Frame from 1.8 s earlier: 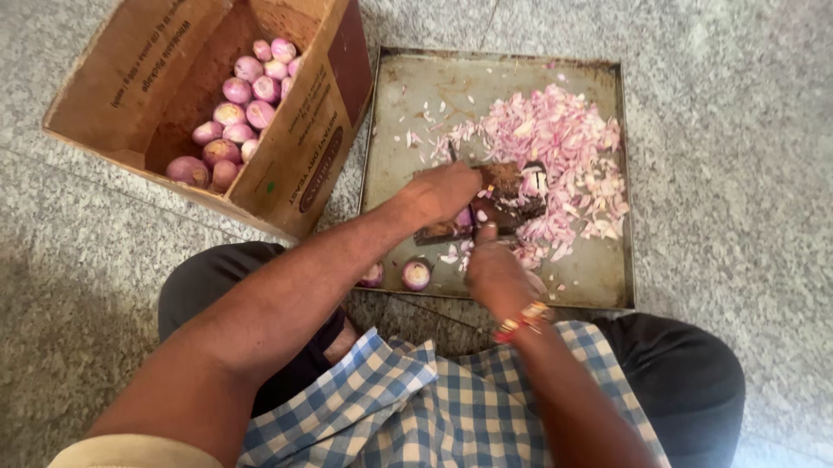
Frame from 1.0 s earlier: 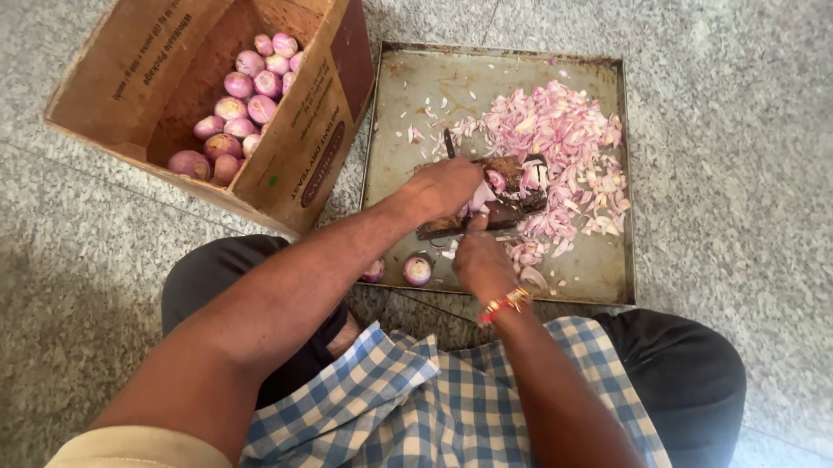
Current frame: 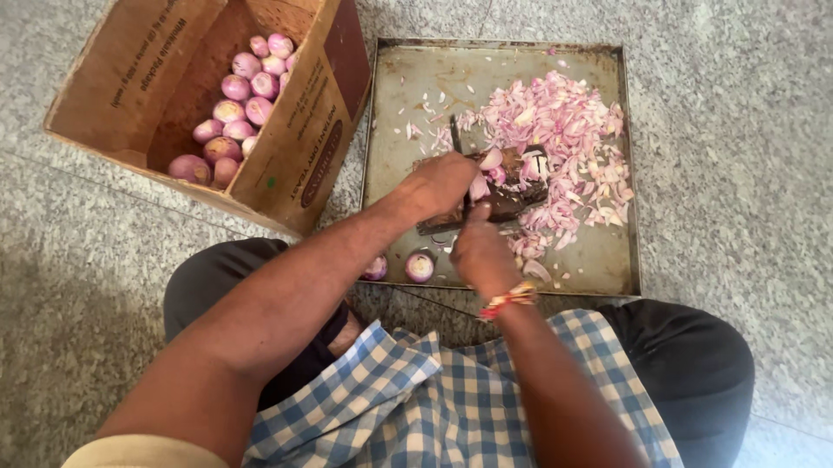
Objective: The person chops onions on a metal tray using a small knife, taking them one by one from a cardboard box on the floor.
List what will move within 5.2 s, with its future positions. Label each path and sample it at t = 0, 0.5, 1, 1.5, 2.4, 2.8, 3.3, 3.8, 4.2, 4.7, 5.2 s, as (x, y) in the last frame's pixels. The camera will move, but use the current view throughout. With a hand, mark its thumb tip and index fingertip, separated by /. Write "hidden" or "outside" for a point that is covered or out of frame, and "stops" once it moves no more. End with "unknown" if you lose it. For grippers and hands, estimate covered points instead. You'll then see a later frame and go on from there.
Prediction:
black-handled knife: (465, 185) (466, 209) (465, 197) (461, 200) (557, 180) (533, 216) (505, 229) (485, 227) (486, 222) (480, 220) (470, 213)
dark wooden chopping block: (482, 192) (482, 192) (482, 192) (482, 192) (498, 200) (488, 222) (484, 205) stops
peeled red onion: (419, 266) (419, 266) (419, 266) (419, 266) (419, 266) (419, 266) (438, 245) (460, 222) (464, 220) (470, 217) (469, 206)
left hand: (464, 187)/(471, 186) (458, 183)/(463, 184) (460, 186)/(465, 184) (455, 192)/(462, 183) (459, 243)/(471, 162) (436, 250)/(472, 188) (428, 285)/(443, 260) (460, 243)/(465, 199) (468, 202)/(468, 208) stops
right hand: (469, 233)/(486, 211) (481, 248)/(489, 232) (472, 245)/(491, 212) (465, 241)/(485, 205) (555, 240)/(574, 224) (533, 280)/(556, 250) (513, 288)/(537, 253) (490, 284)/(511, 255) (504, 270)/(507, 260) (496, 256)/(504, 247) (485, 254)/(498, 227)

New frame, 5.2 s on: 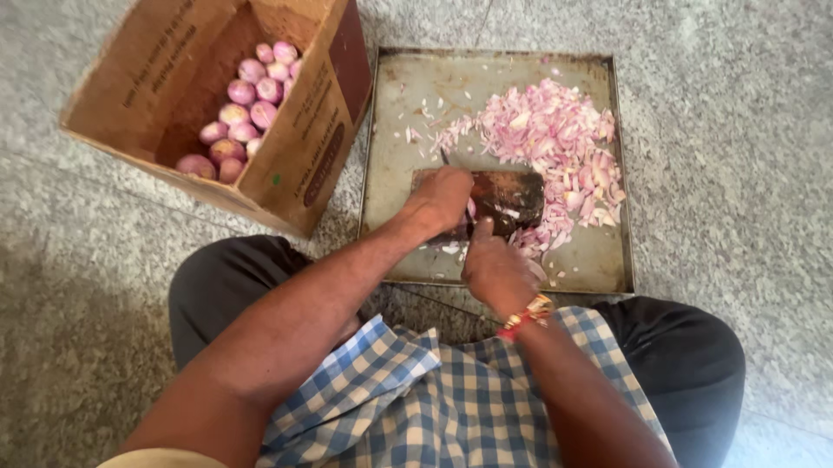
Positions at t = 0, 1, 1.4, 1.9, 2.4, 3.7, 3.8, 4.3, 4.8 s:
black-handled knife: (467, 214) (486, 226) (484, 228) (475, 215) (467, 205) (470, 215) (464, 202) (467, 216) (464, 198)
peeled red onion: (466, 208) (467, 219) (471, 215) (475, 211) (475, 207) (482, 203) (482, 202) (482, 202) (480, 195)
left hand: (465, 202)/(464, 208) (458, 218)/(471, 206) (467, 217)/(464, 214) (466, 211)/(464, 215) (461, 205)/(465, 206) stops
right hand: (481, 254)/(494, 228) (490, 294)/(509, 266) (498, 282)/(502, 260) (483, 253)/(497, 233) (478, 249)/(490, 227) (474, 261)/(489, 230) (471, 246)/(485, 222) (468, 257)/(486, 228) (467, 255)/(482, 232)

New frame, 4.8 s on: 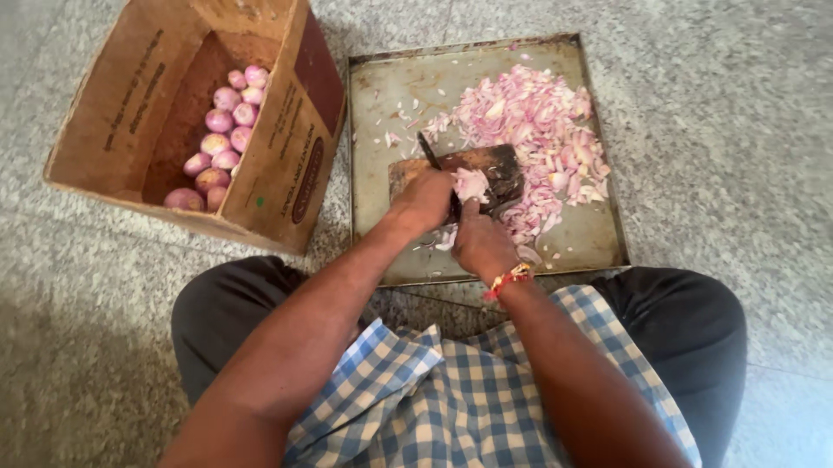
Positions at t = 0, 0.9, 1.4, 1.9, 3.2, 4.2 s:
black-handled knife: (450, 191) (516, 204) (469, 219) (462, 213) (450, 201) (470, 206)
peeled red onion: hidden (384, 270) (408, 226) (437, 197) (453, 196) (453, 204)
left hand: (447, 193)/(455, 191) (389, 238)/(387, 211) (419, 246)/(414, 248) (431, 200)/(440, 187) (443, 183)/(447, 182) (438, 208)/(450, 178)
right hand: (460, 247)/(472, 223) (524, 269)/(540, 248) (483, 279)/(499, 243) (473, 265)/(488, 242) (464, 242)/(475, 218) (482, 270)/(499, 247)

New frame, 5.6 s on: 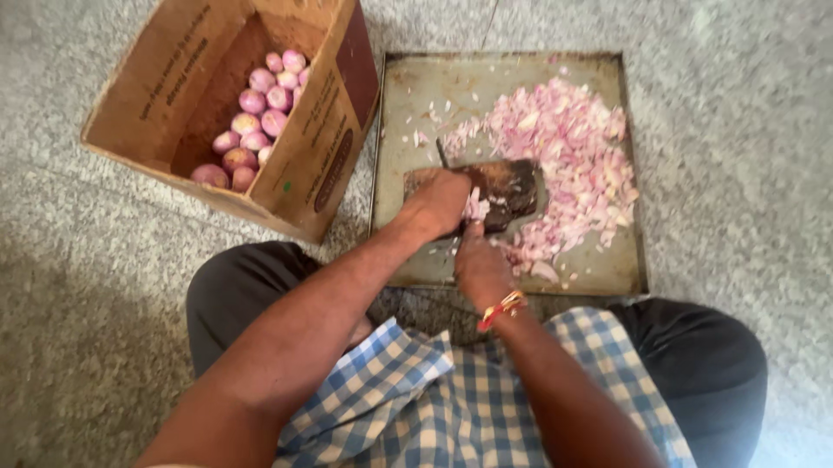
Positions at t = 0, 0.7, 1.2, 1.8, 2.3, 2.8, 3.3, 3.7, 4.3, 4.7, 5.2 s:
black-handled knife: (461, 204) (480, 211) (467, 194) (466, 191) (467, 199) (463, 188) (476, 225) (533, 222) (532, 215) (532, 213) (516, 218)
peeled red onion: (470, 205) (473, 194) (483, 192) (485, 188) (475, 188) (472, 181) (476, 183) hidden hidden hidden hidden
left hand: (457, 198)/(462, 194) (462, 192)/(460, 189) (464, 188)/(466, 187) (468, 183)/(470, 187) (450, 193)/(456, 195) (448, 197)/(454, 194) (452, 200)/(455, 199) (470, 252)/(474, 252) (469, 270)/(490, 257) (469, 264)/(478, 249) (459, 201)/(463, 186)
right hand: (470, 241)/(480, 224) (492, 250)/(499, 234) (479, 239)/(489, 217) (475, 235)/(490, 208) (486, 243)/(492, 230) (479, 234)/(487, 218) (500, 254)/(506, 238) (536, 279)/(560, 248) (531, 272)/(552, 253) (530, 270)/(551, 248) (519, 274)/(535, 258)

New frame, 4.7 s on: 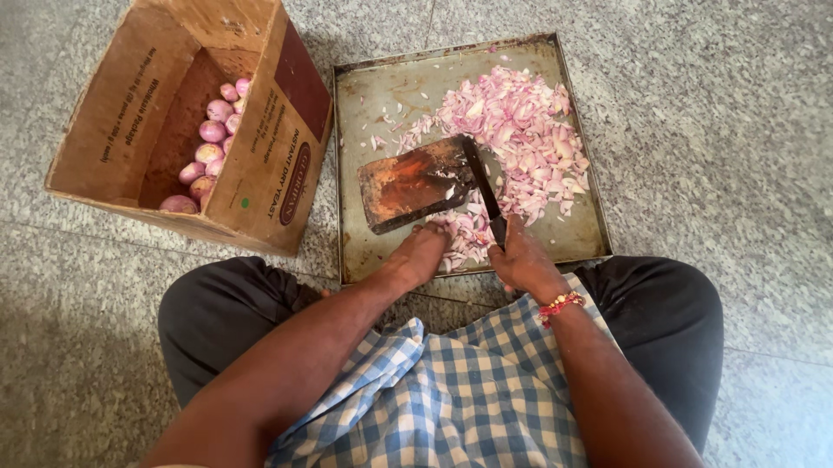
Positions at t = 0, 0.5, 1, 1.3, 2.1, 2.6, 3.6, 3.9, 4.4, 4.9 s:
black-handled knife: (487, 192) (473, 199) (437, 200) (438, 200) (424, 182) (422, 189) (503, 187) (550, 174) (576, 165) (580, 163)
dark wooden chopping block: (418, 183) (418, 183) (418, 183) (418, 183) (418, 183) (418, 183) (424, 185) (444, 201) (433, 207) (433, 207)
left hand: (437, 250)/(446, 235) (418, 192)/(420, 177) (405, 196)/(425, 185) (418, 178)/(423, 183) (414, 181)/(417, 182) (410, 177)/(415, 178) (408, 229)/(420, 152) (424, 249)/(436, 167) (486, 263)/(457, 250) (537, 276)/(551, 254)
right hand: (492, 246)/(511, 224) (482, 252)/(497, 235) (453, 251)/(465, 231) (459, 249)/(468, 231) (439, 229)/(449, 207) (429, 236)/(442, 207) (514, 250)/(529, 229) (542, 238)/(565, 225) (553, 231)/(572, 221) (558, 232)/(572, 224)

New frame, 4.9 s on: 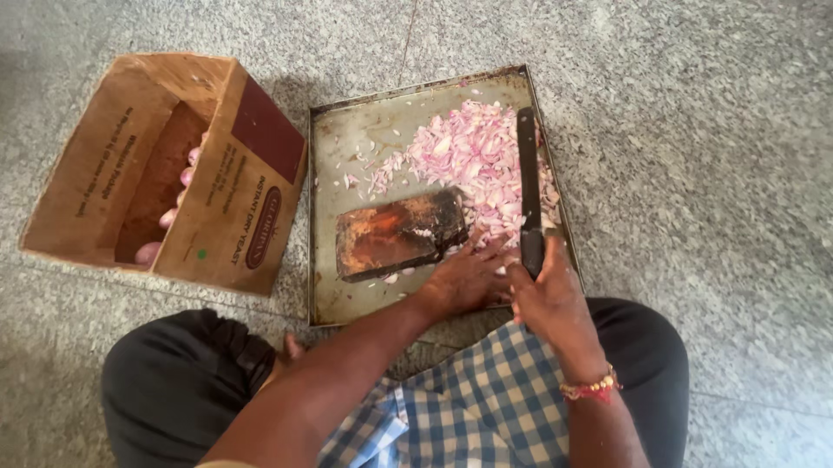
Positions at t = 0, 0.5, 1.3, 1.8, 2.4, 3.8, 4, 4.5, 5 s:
black-handled knife: (530, 192) (528, 207) (511, 199) (499, 215) (472, 218) hidden (476, 220) (464, 211) (456, 209)
dark wooden chopping block: (401, 234) (401, 234) (404, 238) (419, 242) stops
pile of chopped onion: (479, 169) (466, 158) (435, 147) stops
handful of peeled onions: hidden hidden hidden hidden hidden (182, 159) (179, 163) (192, 147) (178, 107)
left hand: (505, 305)/(521, 281) (508, 199)/(533, 175) (369, 295)/(392, 208) (333, 216)/(344, 204) (256, 250)/(264, 235) (209, 185)/(181, 147) (212, 177)/(184, 149) (221, 154)/(207, 135) (202, 91)/(196, 66)
right hand: (509, 265)/(526, 255) (503, 263)/(517, 264) (489, 261)/(505, 259) (490, 276)/(507, 271) (467, 276)/(486, 272) unknown

